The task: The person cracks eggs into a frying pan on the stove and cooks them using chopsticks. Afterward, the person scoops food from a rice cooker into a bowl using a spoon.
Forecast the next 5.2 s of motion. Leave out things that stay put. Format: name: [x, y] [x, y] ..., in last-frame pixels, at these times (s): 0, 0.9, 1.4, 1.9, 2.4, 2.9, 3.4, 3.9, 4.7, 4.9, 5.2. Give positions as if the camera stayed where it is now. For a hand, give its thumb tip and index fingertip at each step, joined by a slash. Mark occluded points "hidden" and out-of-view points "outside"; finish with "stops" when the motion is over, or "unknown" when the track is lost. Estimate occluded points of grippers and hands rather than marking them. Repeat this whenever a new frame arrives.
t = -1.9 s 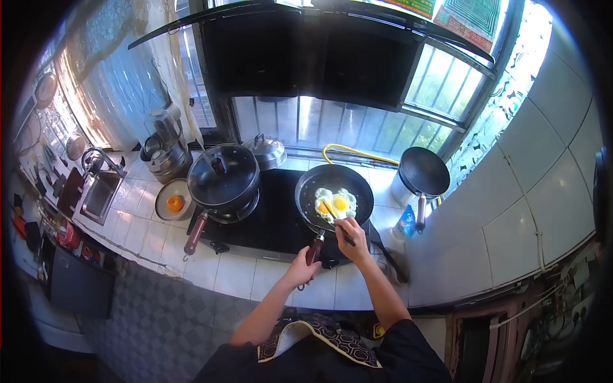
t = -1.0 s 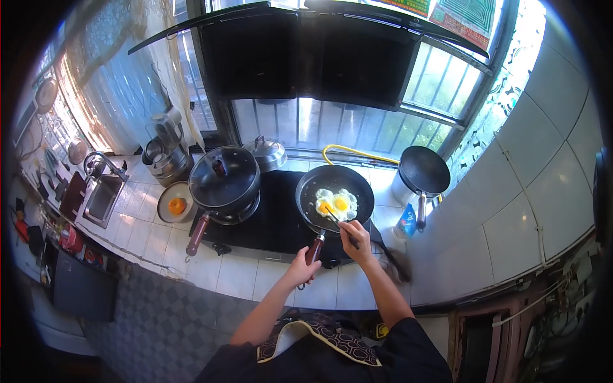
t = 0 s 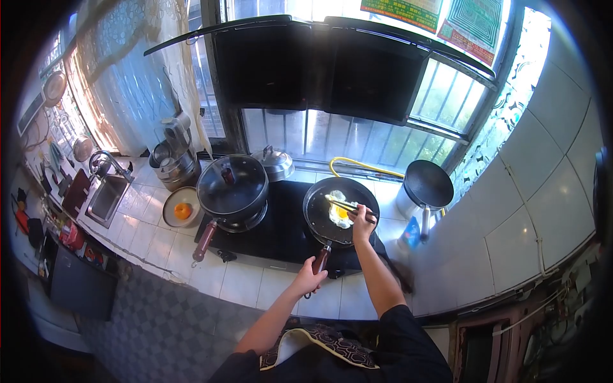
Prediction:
pair of dark chopsticks: [351, 208] [368, 218] [371, 218] [369, 215] [363, 206] [370, 209] [372, 213] [372, 207] [370, 214] [371, 213] [363, 205]
fried eggs: [339, 210] [325, 205] [326, 206] [325, 206] [325, 205] [333, 208] stops
right hand: [362, 205]/[357, 207] [376, 213]/[366, 211] [381, 214]/[371, 213] [378, 210]/[368, 209] [374, 203]/[368, 204] [380, 205]/[376, 207] [378, 209]/[376, 208] [379, 204]/[375, 201] [384, 214]/[377, 213] [380, 211]/[375, 211] [371, 201]/[368, 202]

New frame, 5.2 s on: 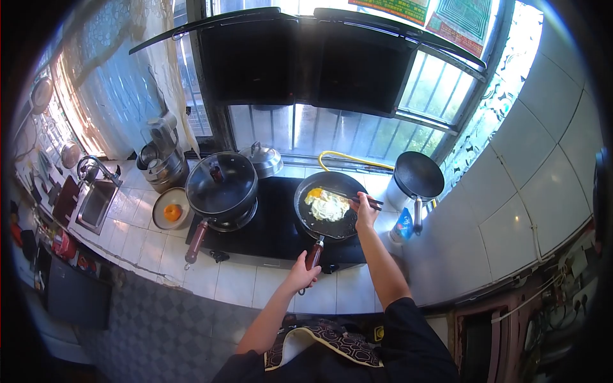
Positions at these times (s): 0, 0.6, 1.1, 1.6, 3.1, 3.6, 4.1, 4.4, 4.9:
pair of dark chopsticks: [354, 198] [347, 197] [348, 199] [346, 204] [342, 202] [351, 203] [359, 209] [363, 209] [362, 204]
right hand: [363, 193]/[360, 195] [352, 191]/[350, 193] [349, 195]/[347, 195] [350, 200]/[347, 200] [347, 196]/[344, 198] [359, 196]/[357, 196] [368, 200]/[367, 201] [371, 201]/[369, 201] [374, 199]/[371, 198]

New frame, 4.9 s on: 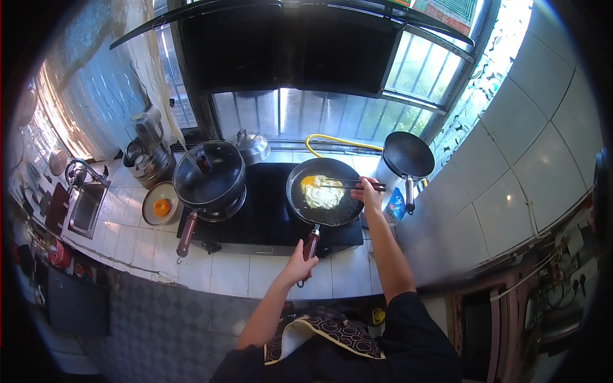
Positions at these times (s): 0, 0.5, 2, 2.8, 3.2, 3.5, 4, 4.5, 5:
pair of dark chopsticks: [352, 185] [360, 196] [373, 205] [354, 215] [340, 195] [354, 201] [350, 214] [339, 217] [353, 194]
right hand: [364, 180]/[361, 179] [371, 190]/[367, 189] [378, 199]/[374, 199] [362, 208]/[358, 209] [346, 190]/[344, 189] [361, 194]/[357, 194] [355, 213]/[351, 211] [341, 215]/[338, 213] [366, 190]/[360, 191]

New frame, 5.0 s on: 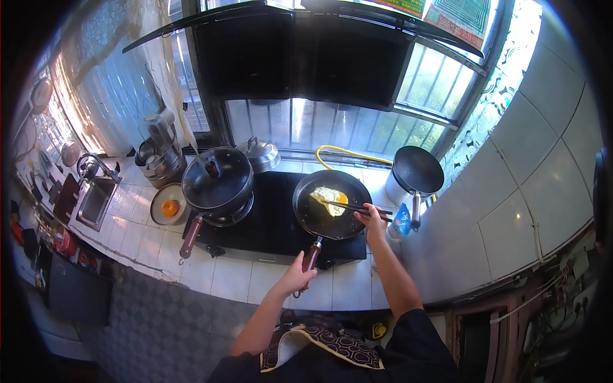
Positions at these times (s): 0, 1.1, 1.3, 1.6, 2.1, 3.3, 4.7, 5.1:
pair of dark chopsticks: [358, 208] [378, 204] [379, 205] [367, 208] [367, 211] [343, 207] [373, 225] [384, 251]
right hand: [371, 205]/[365, 205] [389, 200]/[384, 200] [389, 202]/[384, 201] [380, 205]/[374, 205] [378, 205]/[373, 205] [347, 202]/[345, 203] [379, 222]/[375, 221] [387, 253]/[385, 250]

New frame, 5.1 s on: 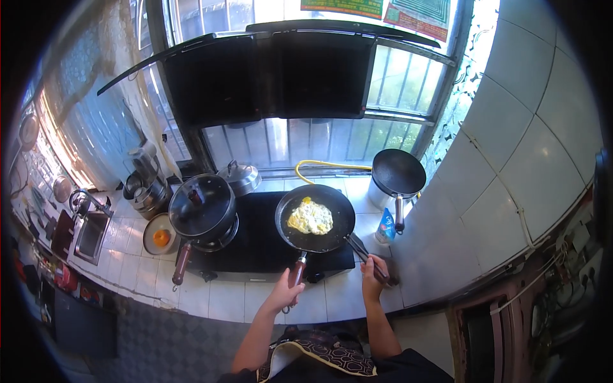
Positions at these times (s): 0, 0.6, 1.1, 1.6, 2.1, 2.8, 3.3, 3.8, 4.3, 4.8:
pair of dark chopsticks: [368, 259] [367, 259] [344, 239] [332, 245] [332, 243] [329, 243] [327, 233] [325, 235] [337, 216] [336, 221]
fried eggs: [310, 217] [310, 217] [307, 219] [304, 229] [306, 228] [306, 222] [305, 218] [305, 216] [305, 214] [303, 220]
right hand: [371, 260]/[369, 257] [370, 262]/[369, 259] [344, 236]/[342, 235] [334, 239]/[333, 238] [336, 238]/[333, 238] [331, 240]/[329, 238] [328, 229]/[326, 230] [327, 231]/[324, 231] [350, 209]/[344, 211] [344, 211]/[340, 213]

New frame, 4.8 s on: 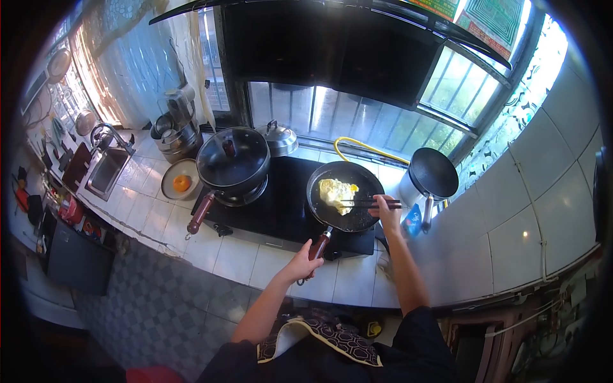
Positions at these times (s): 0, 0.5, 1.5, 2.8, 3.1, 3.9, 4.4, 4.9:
pair of dark chopsticks: [371, 204] [344, 204] [361, 211] [375, 202] [388, 195] [356, 215] [370, 213] [371, 193]
fried eggs: [337, 194] [335, 194] [344, 205] [329, 195] [341, 191] [335, 204] [340, 202] [341, 204]
right hand: [381, 196]/[376, 197] [350, 201]/[348, 198] [368, 207]/[364, 207] [383, 198]/[380, 200] [399, 189]/[394, 191] [359, 209]/[359, 211] [373, 208]/[371, 209] [379, 187]/[375, 189]

